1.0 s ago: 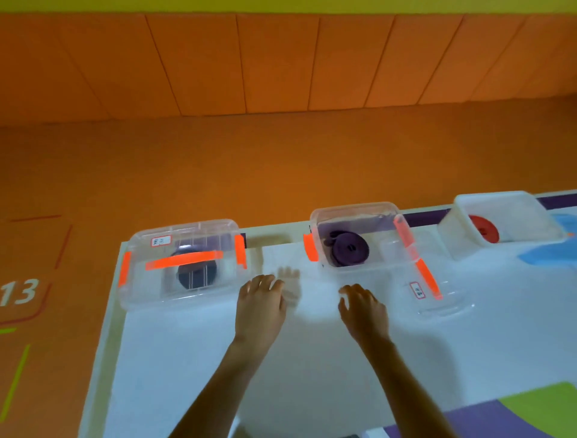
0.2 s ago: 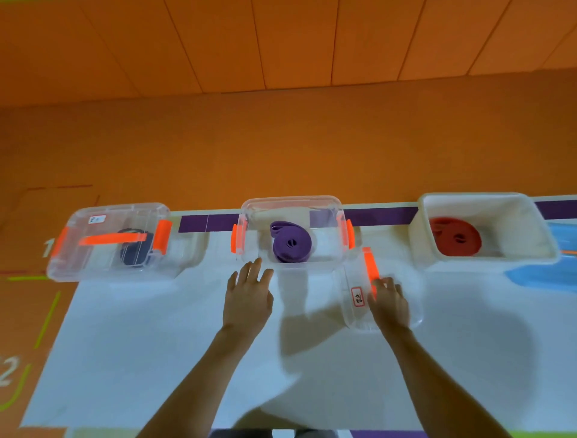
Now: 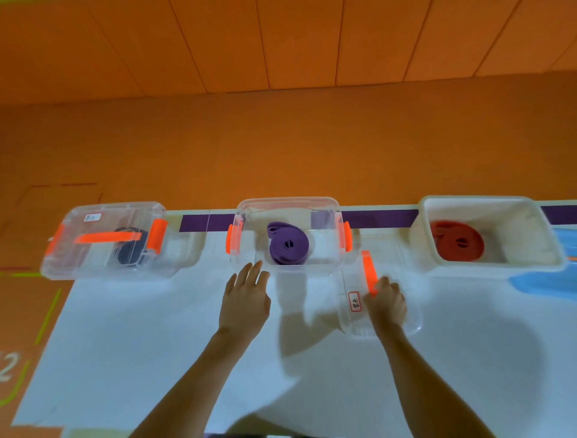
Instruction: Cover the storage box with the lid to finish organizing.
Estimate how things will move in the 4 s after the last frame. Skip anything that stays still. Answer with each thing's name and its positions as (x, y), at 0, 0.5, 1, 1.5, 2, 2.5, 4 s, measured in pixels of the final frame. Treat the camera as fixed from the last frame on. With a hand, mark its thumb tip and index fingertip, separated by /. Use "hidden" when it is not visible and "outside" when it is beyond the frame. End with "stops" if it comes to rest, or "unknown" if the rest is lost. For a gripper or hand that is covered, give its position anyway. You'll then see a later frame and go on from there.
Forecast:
clear lid with orange handle: (376, 283) (388, 320) (391, 297) (287, 236) (288, 231) stops
left hand: (259, 296)/(264, 278) (260, 304)/(260, 273) (259, 302)/(265, 271) (237, 245)/(224, 228) (241, 246)/(232, 230) (241, 237)/(234, 232) (266, 239)/(262, 221)
right hand: (373, 296)/(382, 286) (380, 337)/(391, 328) (387, 319)/(393, 301) (301, 242)/(296, 226) (321, 237)/(317, 225) (333, 225)/(343, 232) (363, 248)/(362, 245)

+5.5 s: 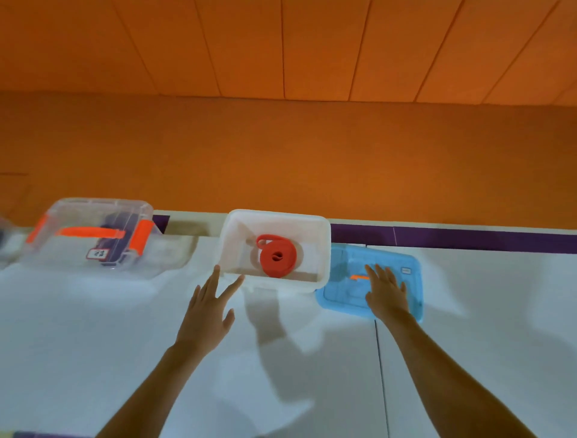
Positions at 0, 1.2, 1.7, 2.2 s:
blue lid with orange handle: (370, 280) (274, 242) (276, 246) (274, 248)
left hand: (232, 307)/(239, 271) (212, 245)/(210, 234) (223, 252)/(220, 235) (222, 258)/(218, 241)
right hand: (376, 292)/(369, 264) (290, 248)/(274, 237) (326, 250)/(333, 233) (327, 247)/(333, 231)

